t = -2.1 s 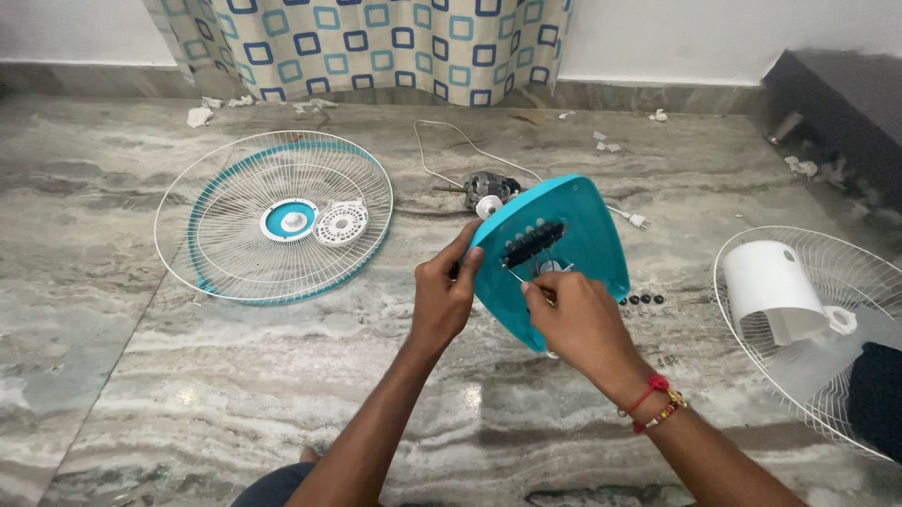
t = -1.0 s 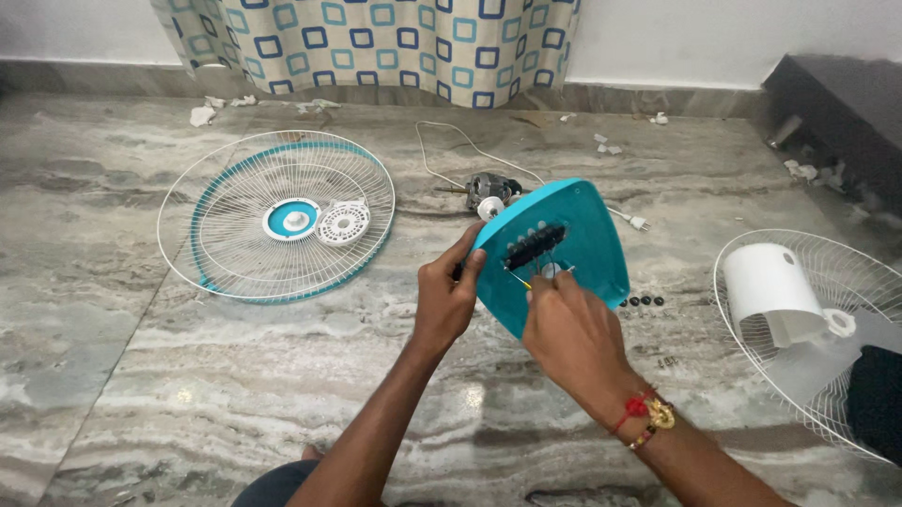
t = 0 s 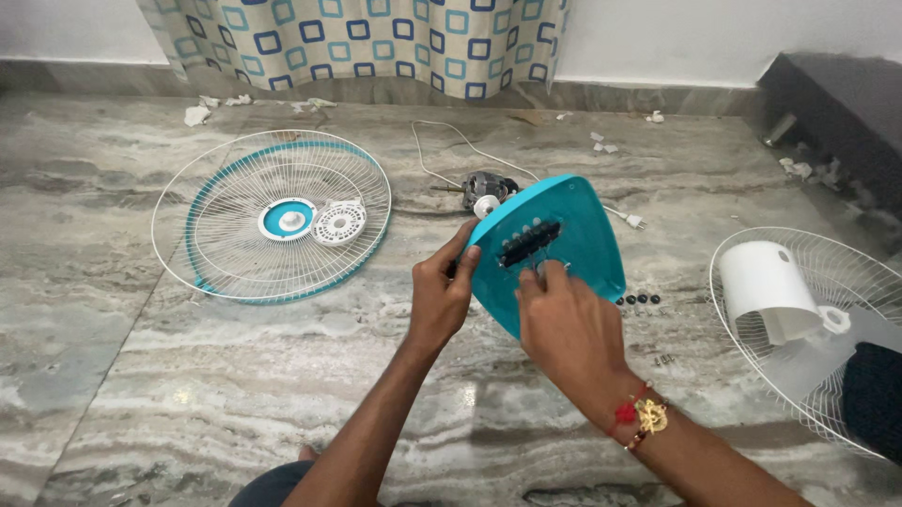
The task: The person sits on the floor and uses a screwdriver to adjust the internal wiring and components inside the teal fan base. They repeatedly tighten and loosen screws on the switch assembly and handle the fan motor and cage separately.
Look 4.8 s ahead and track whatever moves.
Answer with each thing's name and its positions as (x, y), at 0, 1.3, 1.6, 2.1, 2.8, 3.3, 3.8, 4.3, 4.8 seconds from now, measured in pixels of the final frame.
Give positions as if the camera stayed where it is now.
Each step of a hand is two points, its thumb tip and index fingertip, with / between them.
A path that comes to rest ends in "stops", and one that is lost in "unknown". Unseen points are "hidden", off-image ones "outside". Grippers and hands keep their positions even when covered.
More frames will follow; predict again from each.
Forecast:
right hand: (527, 302)/(535, 284) (526, 286)/(538, 287) (532, 285)/(541, 295) (530, 291)/(537, 290) (525, 294)/(532, 314) (521, 287)/(531, 303) (526, 285)/(539, 296) (523, 292)/(513, 309) (538, 302)/(539, 289)

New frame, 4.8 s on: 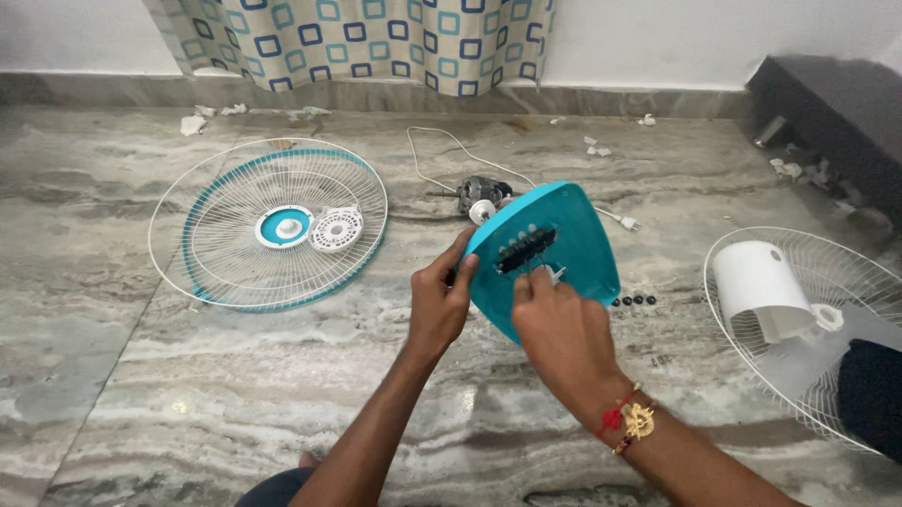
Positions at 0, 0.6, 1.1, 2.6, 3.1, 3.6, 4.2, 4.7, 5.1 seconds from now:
teal fan base with motor: (543, 258) (544, 257) (543, 258) (539, 263) (533, 266) (535, 266) (534, 267) (534, 271) (533, 281)
yellow screwdriver: (520, 294) (522, 295) (528, 289) (618, 360) (619, 401) (628, 401) stops
black push-button switch assembly: (526, 249) (527, 248) (525, 248) (516, 246) (511, 249) (515, 251) (515, 253) (515, 257) (514, 270)
left hand: (474, 258)/(470, 227) (476, 259)/(472, 227) (476, 257)/(472, 224) (462, 248)/(463, 224) (457, 248)/(459, 224) (460, 254)/(460, 229) (460, 255)/(460, 230) (462, 262)/(462, 237) (464, 275)/(465, 248)
right hand: (534, 305)/(535, 292) (525, 298)/(519, 316) (528, 299)/(536, 307) (615, 367)/(620, 360) (599, 375)/(609, 365) (528, 362)/(527, 338) (524, 361)/(529, 351) (546, 356)/(544, 352) (542, 360)/(555, 357)

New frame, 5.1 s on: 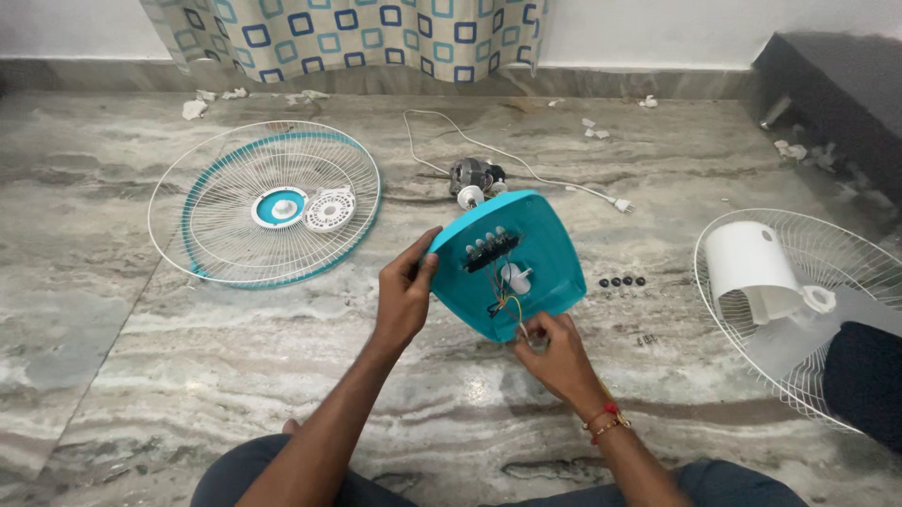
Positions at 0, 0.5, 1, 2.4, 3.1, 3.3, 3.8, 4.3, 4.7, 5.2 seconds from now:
teal fan base with motor: (507, 262) (507, 268) (508, 277) (500, 281) stops
black push-button switch assembly: (490, 251) (493, 257) (492, 267) (479, 278) stops
small metal screw: hidden hidden (552, 304) (526, 287) (467, 280) (463, 278) (377, 247) (357, 282) (346, 301) (348, 304)
left hand: (437, 255)/(439, 228) (438, 262)/(442, 233) (441, 274)/(447, 247) (423, 269)/(438, 264) (457, 285)/(464, 270) (452, 285)/(456, 278) (371, 250)/(375, 248) (332, 283)/(329, 284) (344, 301)/(334, 297) (347, 302)/(333, 301)
right hand: (517, 340)/(531, 337) (515, 340)/(526, 323) (560, 311)/(554, 299) (534, 293)/(528, 281) (476, 285)/(478, 263) (470, 285)/(473, 261) (505, 297)/(501, 288) (515, 296)/(511, 291) (517, 293)/(512, 289) (525, 289)/(519, 287)

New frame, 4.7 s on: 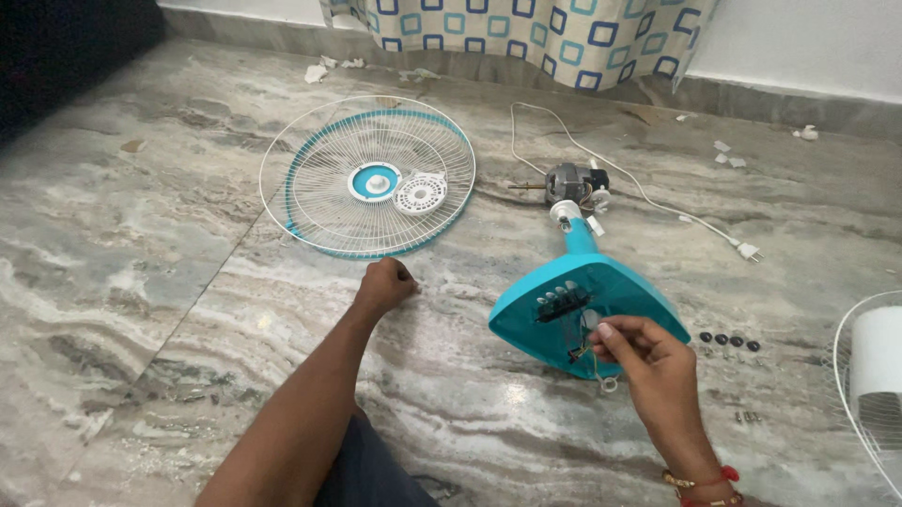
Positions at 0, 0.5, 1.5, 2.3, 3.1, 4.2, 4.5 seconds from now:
black push-button switch assembly: (562, 301) (562, 301) (562, 301) (562, 301) (587, 311) (605, 365) (588, 361)
left hand: (415, 287)/(406, 281) (418, 289)/(405, 284) (453, 279)/(442, 278) (533, 308)/(545, 270) (521, 310)/(551, 268) (577, 390)/(578, 322) (576, 381)/(573, 356)
right hand: (607, 330)/(601, 323) (618, 328)/(610, 323) (709, 356)/(700, 347) (595, 336)/(615, 312) (590, 320)/(604, 301) (608, 378)/(620, 356) (606, 386)/(620, 346)

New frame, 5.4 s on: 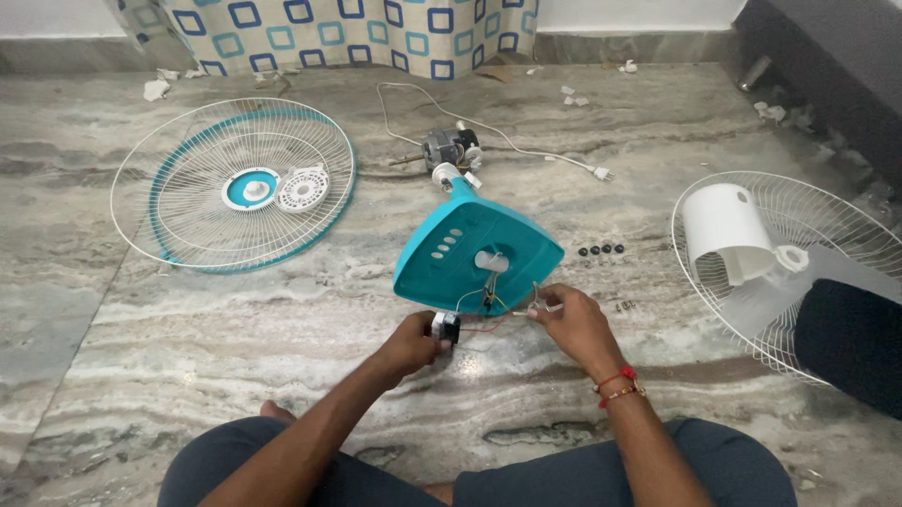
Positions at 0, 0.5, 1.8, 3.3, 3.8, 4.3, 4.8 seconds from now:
teal fan base with motor: (476, 253) (476, 253) (478, 256) (478, 255) (486, 264) (497, 260) (500, 258)
left hand: (449, 344)/(450, 328) (456, 351)/(448, 328) (407, 275)/(406, 243) (422, 228)/(418, 226) (469, 193)/(465, 210) (473, 196)/(463, 211) (457, 198)/(452, 214)
right hand: (533, 314)/(543, 296) (548, 303)/(557, 289) (544, 258)/(552, 223) (543, 245)/(540, 218) (557, 249)/(552, 222) (566, 250)/(562, 222) (566, 249)/(566, 226)

